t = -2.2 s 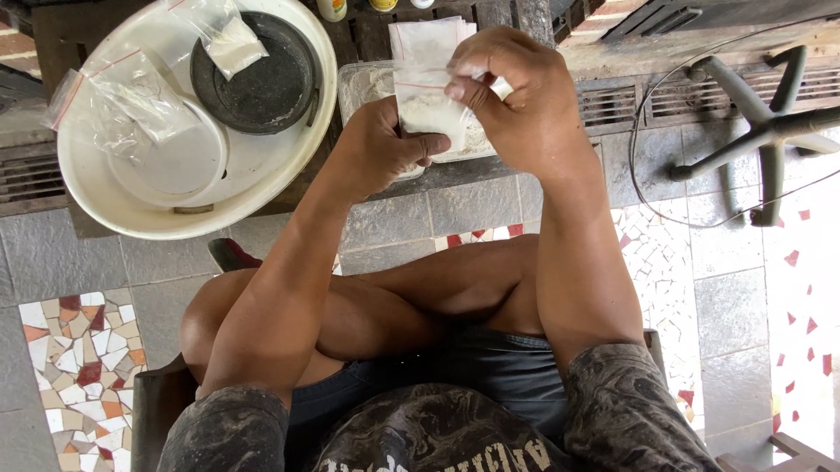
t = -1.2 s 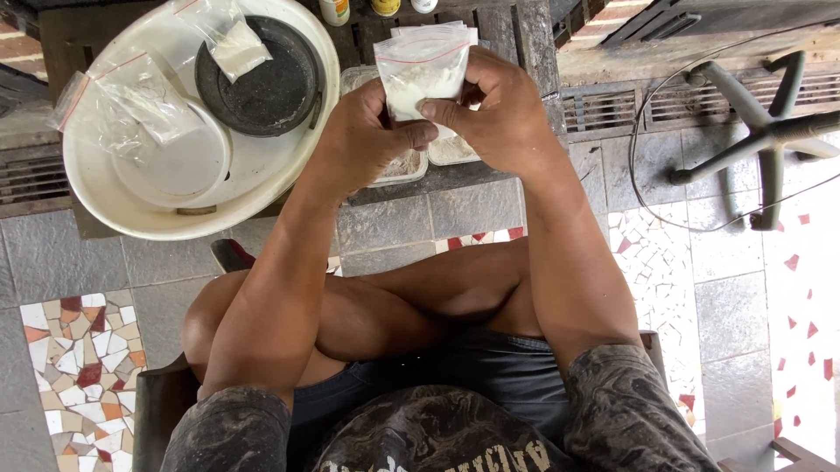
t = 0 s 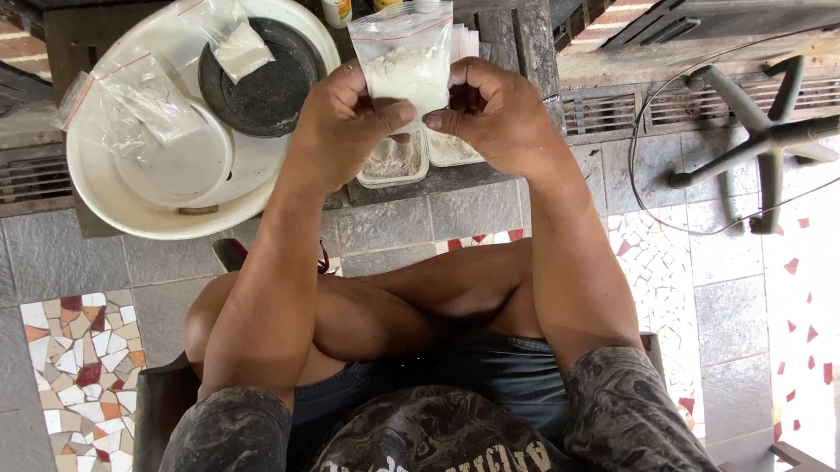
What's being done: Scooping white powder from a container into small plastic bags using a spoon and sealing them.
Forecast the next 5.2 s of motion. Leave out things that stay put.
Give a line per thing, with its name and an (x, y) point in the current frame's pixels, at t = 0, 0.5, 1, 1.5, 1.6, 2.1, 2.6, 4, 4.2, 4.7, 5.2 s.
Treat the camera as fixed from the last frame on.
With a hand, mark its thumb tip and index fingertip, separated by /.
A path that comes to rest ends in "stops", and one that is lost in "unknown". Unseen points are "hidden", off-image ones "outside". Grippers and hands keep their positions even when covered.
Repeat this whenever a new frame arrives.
zip bag filled with white powder: (406, 60) (405, 63) (396, 78) (391, 80) (390, 77) (393, 71) (393, 66) (408, 72) (405, 71) (399, 70) (391, 76)
left hand: (409, 112)/(407, 83) (404, 105)/(404, 86) (414, 114)/(410, 96) (405, 109)/(405, 97) (401, 108)/(402, 91) (376, 80)/(391, 71) (389, 92)/(387, 93) (385, 86)/(397, 95) (392, 97)/(400, 91) (402, 110)/(396, 91) (411, 119)/(404, 95)
right hand: (430, 124)/(433, 87) (423, 133)/(427, 94) (420, 132)/(436, 117) (421, 127)/(432, 99) (421, 126)/(428, 96) (428, 113)/(429, 85) (424, 110)/(429, 91) (420, 124)/(430, 96) (422, 130)/(428, 94) (422, 133)/(431, 103) (417, 132)/(432, 100)

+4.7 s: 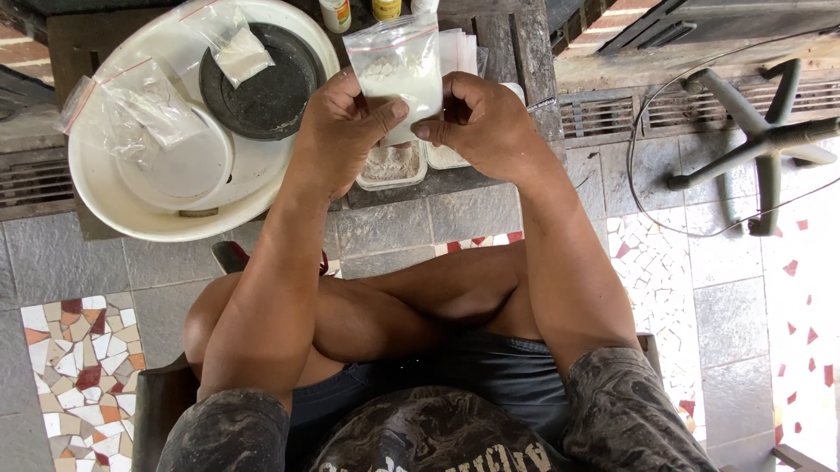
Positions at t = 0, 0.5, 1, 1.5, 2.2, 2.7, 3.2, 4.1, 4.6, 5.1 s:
zip bag filled with white powder: (398, 73) (389, 80) (310, 40) (238, 40) (260, 48) (261, 45) (266, 44) (266, 48) (240, 33) (240, 33)
left hand: (400, 113)/(395, 94) (409, 122)/(402, 99) (299, 37)/(287, 15) (226, 27)/(221, 19) (252, 32)/(237, 16) (245, 10)/(233, 9) (241, 19)/(229, 15) (244, 9)/(241, 16) (365, 20)/(345, 62) (372, 173)/(371, 145)
right hand: (421, 136)/(430, 106) (416, 135)/(430, 103) (424, 118)/(424, 78) (419, 115)/(418, 87) (424, 114)/(424, 88) (428, 105)/(425, 84) (428, 105)/(426, 87) (428, 114)/(426, 89) (456, 66)/(457, 50) (488, 102)/(498, 86)

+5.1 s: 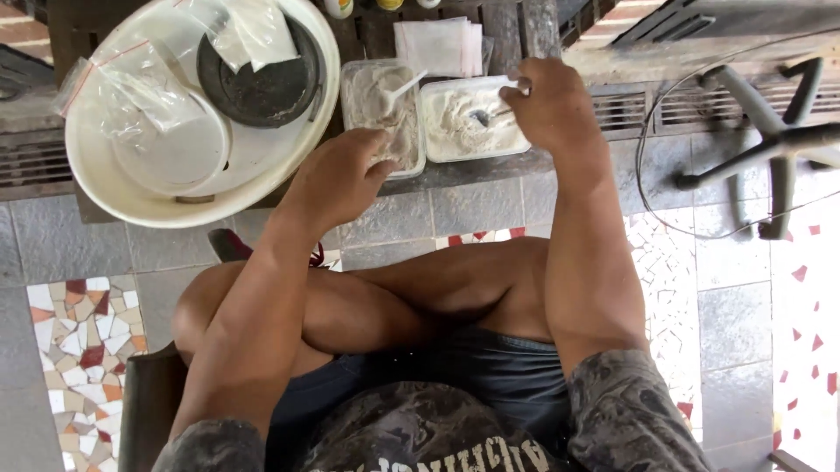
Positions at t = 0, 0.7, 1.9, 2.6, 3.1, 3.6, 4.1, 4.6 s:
small clear zip bag: (430, 47) (430, 47) (404, 22) outside (393, 69) (411, 96) (414, 96) (417, 93)
left hand: (387, 166)/(386, 137) (404, 132)/(404, 106) (406, 121)/(404, 101) (411, 112)/(407, 95) (483, 166)/(435, 40) (465, 170)/(436, 63) (467, 170)/(434, 71) (460, 156)/(428, 75)
right hand: (506, 95)/(516, 79) (442, 53)/(437, 20) (412, 31)/(431, 35) outside/(489, 5) (450, 109)/(461, 122) (441, 116)/(452, 124) (444, 108)/(457, 126) (443, 110)/(455, 109)

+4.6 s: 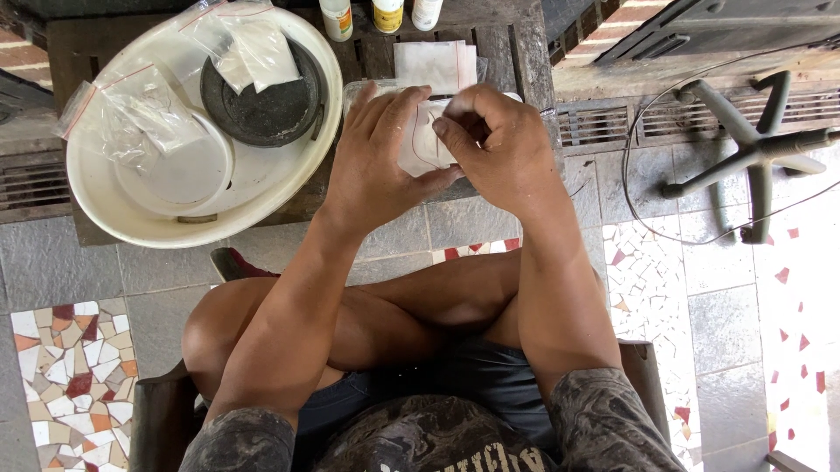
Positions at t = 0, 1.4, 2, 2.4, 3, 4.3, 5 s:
small clear zip bag: (428, 136) (411, 133) (407, 133) (408, 138) (398, 139) stops
metal spoon: (461, 96) (461, 96) (461, 96) (461, 96) (506, 121) (488, 104) (491, 126)
left hand: (457, 173)/(425, 95) (427, 151)/(415, 111) (419, 137)/(412, 119) (429, 142)/(412, 113) (425, 138)/(398, 114) (427, 140)/(396, 114) (428, 141)/(397, 125)
right hand: (440, 129)/(452, 128) (412, 154)/(397, 132) (405, 167)/(387, 152) (545, 89)/(541, 79) (527, 100)/(525, 98) (497, 90)/(493, 92) (502, 98)/(493, 112)

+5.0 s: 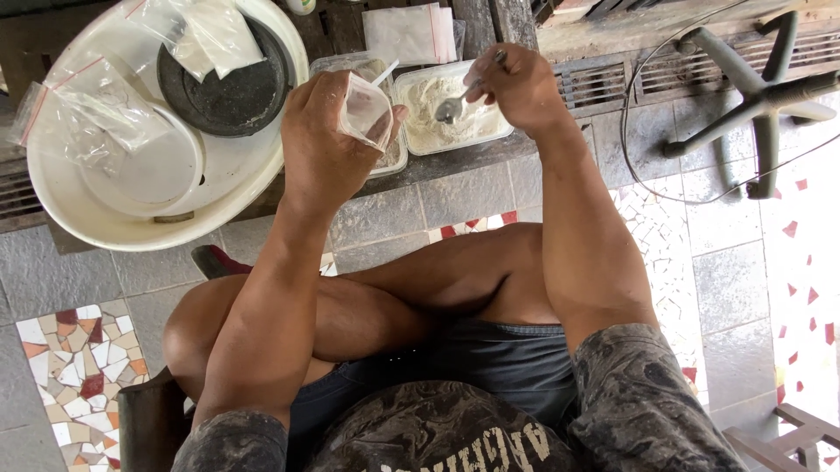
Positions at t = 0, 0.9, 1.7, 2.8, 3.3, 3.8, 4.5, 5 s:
small clear zip bag: (366, 113) (365, 114) (370, 114) (378, 114) (384, 117) (391, 121) (370, 105) (366, 102)
metal spoon: (469, 92) (506, 78) (506, 78) (539, 45) (495, 68) (467, 79) (482, 57) (456, 72)
left hand: (401, 112)/(365, 96) (399, 112)/(367, 97) (402, 117)/(368, 89) (400, 119)/(371, 78) (403, 124)/(375, 83) (410, 129)/(383, 92) (394, 115)/(359, 83) (394, 113)/(356, 77)
right hand: (482, 63)/(473, 80) (523, 50)/(514, 63) (528, 50)/(514, 59) outside (555, 12)/(542, 7) (506, 28)/(507, 29) (574, 15)/(566, 21) (486, 44)/(484, 46)

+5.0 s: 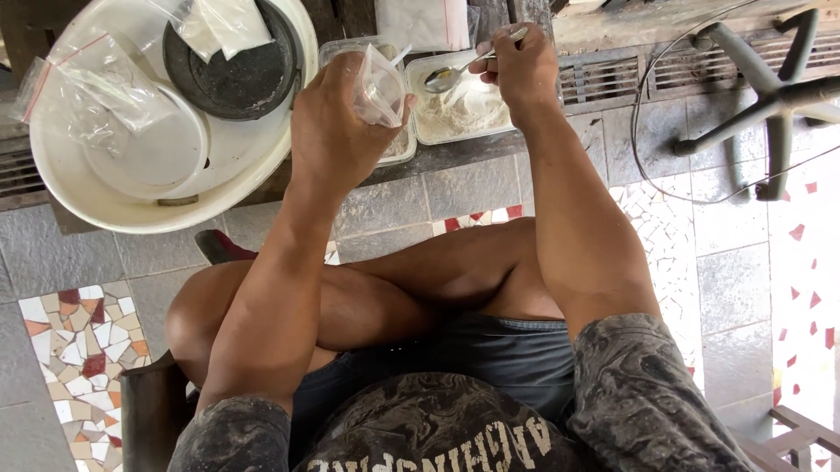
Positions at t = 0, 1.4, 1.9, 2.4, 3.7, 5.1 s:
small clear zip bag: (379, 89) (384, 89) (384, 90) (391, 99) (403, 110) (377, 90)
metal spoon: (472, 62) (494, 69) (503, 64) (534, 48) (443, 99) (463, 71)
left hand: (407, 102)/(370, 63) (412, 104)/(375, 63) (410, 106)/(377, 63) (416, 111)/(383, 64) (413, 127)/(390, 76) (404, 104)/(370, 62)
right hand: (502, 34)/(500, 36) (520, 41)/(513, 46) (530, 34)/(520, 40) (581, 6)/(574, 7) (421, 101)/(426, 98) (485, 40)/(477, 46)

